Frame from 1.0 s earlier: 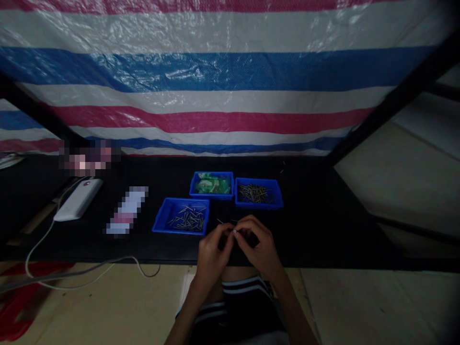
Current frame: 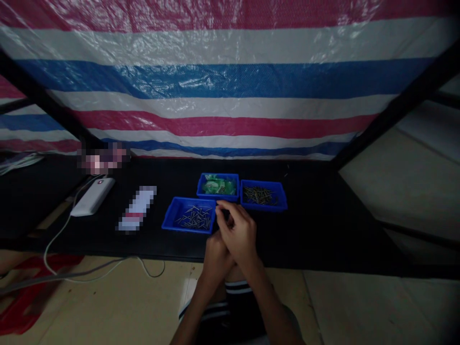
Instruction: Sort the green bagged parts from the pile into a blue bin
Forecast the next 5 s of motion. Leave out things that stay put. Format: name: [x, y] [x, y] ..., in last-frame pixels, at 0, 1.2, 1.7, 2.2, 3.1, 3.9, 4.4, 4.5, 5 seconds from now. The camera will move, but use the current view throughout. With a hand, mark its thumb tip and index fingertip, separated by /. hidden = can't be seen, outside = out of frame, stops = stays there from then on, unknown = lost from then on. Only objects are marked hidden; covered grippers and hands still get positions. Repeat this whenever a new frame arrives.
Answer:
single silver nail: hidden [238, 231] [239, 233] [238, 233] [238, 232] [238, 233] [238, 233] [238, 233] [227, 217]
right hand: [219, 211]/[215, 205] [241, 232]/[238, 231] [240, 234]/[235, 230] [239, 234]/[236, 229] [240, 233]/[234, 230] [239, 234]/[234, 229] [239, 234]/[234, 230] [239, 234]/[234, 230] [230, 222]/[226, 222]

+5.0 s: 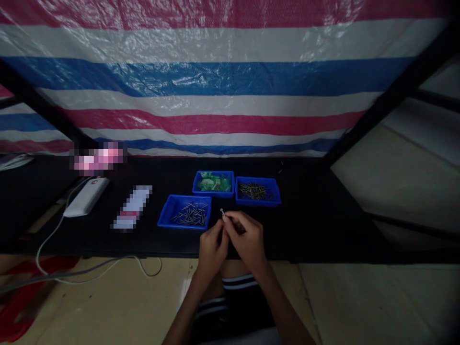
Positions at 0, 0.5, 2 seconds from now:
single silver nail: [235, 216] [234, 216] [236, 227]
right hand: [225, 217]/[222, 217] [237, 215]/[234, 211] [239, 228]/[236, 227]

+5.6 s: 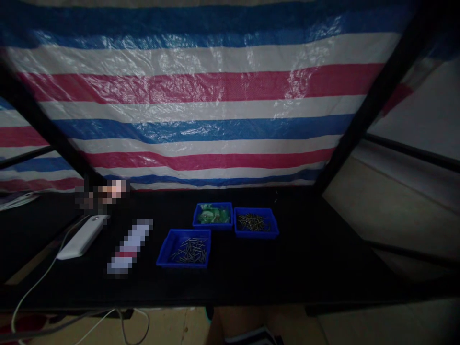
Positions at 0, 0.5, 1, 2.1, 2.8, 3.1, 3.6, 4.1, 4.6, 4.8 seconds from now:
blue plastic bin: [256, 222] [256, 222] [256, 222] [268, 221] [270, 223] [267, 225] [265, 225] [259, 225] stops
bunch of brass nails: [252, 222] [252, 222] [252, 222] [264, 221] [266, 224] [264, 227] [258, 229] [254, 230] hidden hidden

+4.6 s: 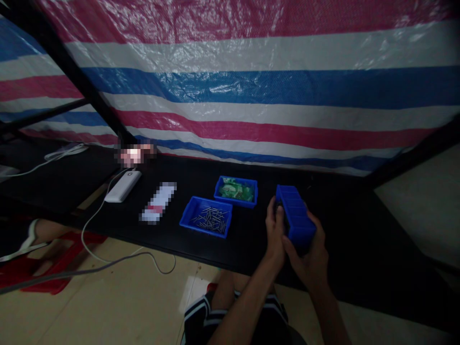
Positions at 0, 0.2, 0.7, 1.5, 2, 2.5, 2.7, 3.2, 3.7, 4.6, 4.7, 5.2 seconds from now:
blue plastic bin: [295, 217] [294, 215] [292, 215] [291, 215] [286, 217] [283, 217] [291, 213] [286, 214] [291, 212] [313, 218] [315, 218] [314, 222]
left hand: [279, 206]/[275, 198] [280, 206]/[274, 197] [280, 209]/[274, 197] [284, 226]/[270, 201] [283, 234]/[278, 206] [280, 232]/[275, 208] [284, 231]/[274, 207] [283, 229]/[276, 210] [283, 228]/[275, 207] [296, 229]/[282, 204] [296, 229]/[281, 203] [291, 228]/[276, 205]
right hand: [282, 234]/[308, 212] [284, 235]/[308, 212] [285, 236]/[305, 213] [289, 233]/[306, 212] [288, 235]/[298, 212] [285, 234]/[296, 213] [294, 231]/[304, 212] [290, 229]/[299, 212] [295, 229]/[304, 213] [318, 225]/[329, 224] [320, 226]/[331, 224] [329, 228]/[335, 227]

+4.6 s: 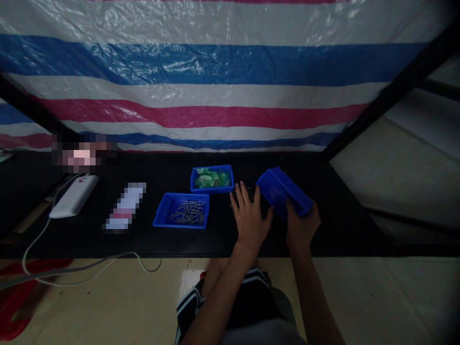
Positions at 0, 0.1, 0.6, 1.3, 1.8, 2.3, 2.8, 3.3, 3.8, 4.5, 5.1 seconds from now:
blue plastic bin: [284, 194] [286, 194] [286, 199] [271, 168] [257, 172] [256, 179] stops
left hand: [271, 207]/[257, 186] [271, 206]/[256, 185] [267, 207]/[252, 188] [265, 211]/[254, 190] [267, 212]/[255, 194] [268, 216]/[256, 196] [260, 228]/[245, 204] [250, 223]/[240, 201] [217, 193]/[216, 184] [213, 191]/[213, 187] [189, 178]/[186, 174]
right hand: [288, 199]/[297, 196] [290, 200]/[299, 197] [297, 200]/[302, 198] [286, 164]/[291, 165] [274, 171]/[272, 164] [273, 179]/[271, 171] [274, 184]/[272, 175] [274, 182]/[275, 173] [274, 183]/[274, 176] [274, 183]/[272, 175] [280, 180]/[279, 173]

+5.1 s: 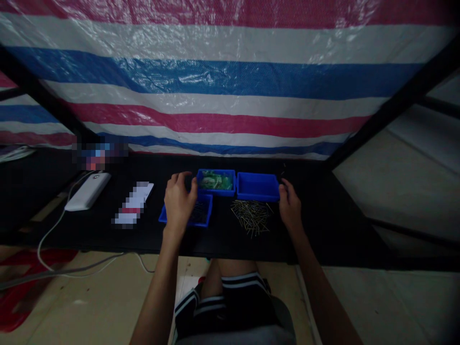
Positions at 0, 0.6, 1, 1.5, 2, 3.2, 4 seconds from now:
blue plastic bin: [190, 211] [185, 211] [191, 215] [209, 227] [227, 217] [247, 199] [184, 224]
bunch of silver nails: [197, 214] [194, 213] [196, 216] [213, 223] hidden [224, 210] [224, 210]
left hand: [195, 179]/[193, 175] [175, 196]/[167, 192] [189, 231]/[174, 198] [199, 227]/[192, 210] [206, 211]/[208, 204] [200, 207]/[204, 201] [162, 232]/[155, 216]
right hand: [282, 186]/[281, 179] [285, 186]/[282, 180] [284, 187]/[283, 181] [240, 246]/[248, 214] [249, 228]/[255, 206] [270, 206]/[267, 199] [191, 250]/[184, 240]

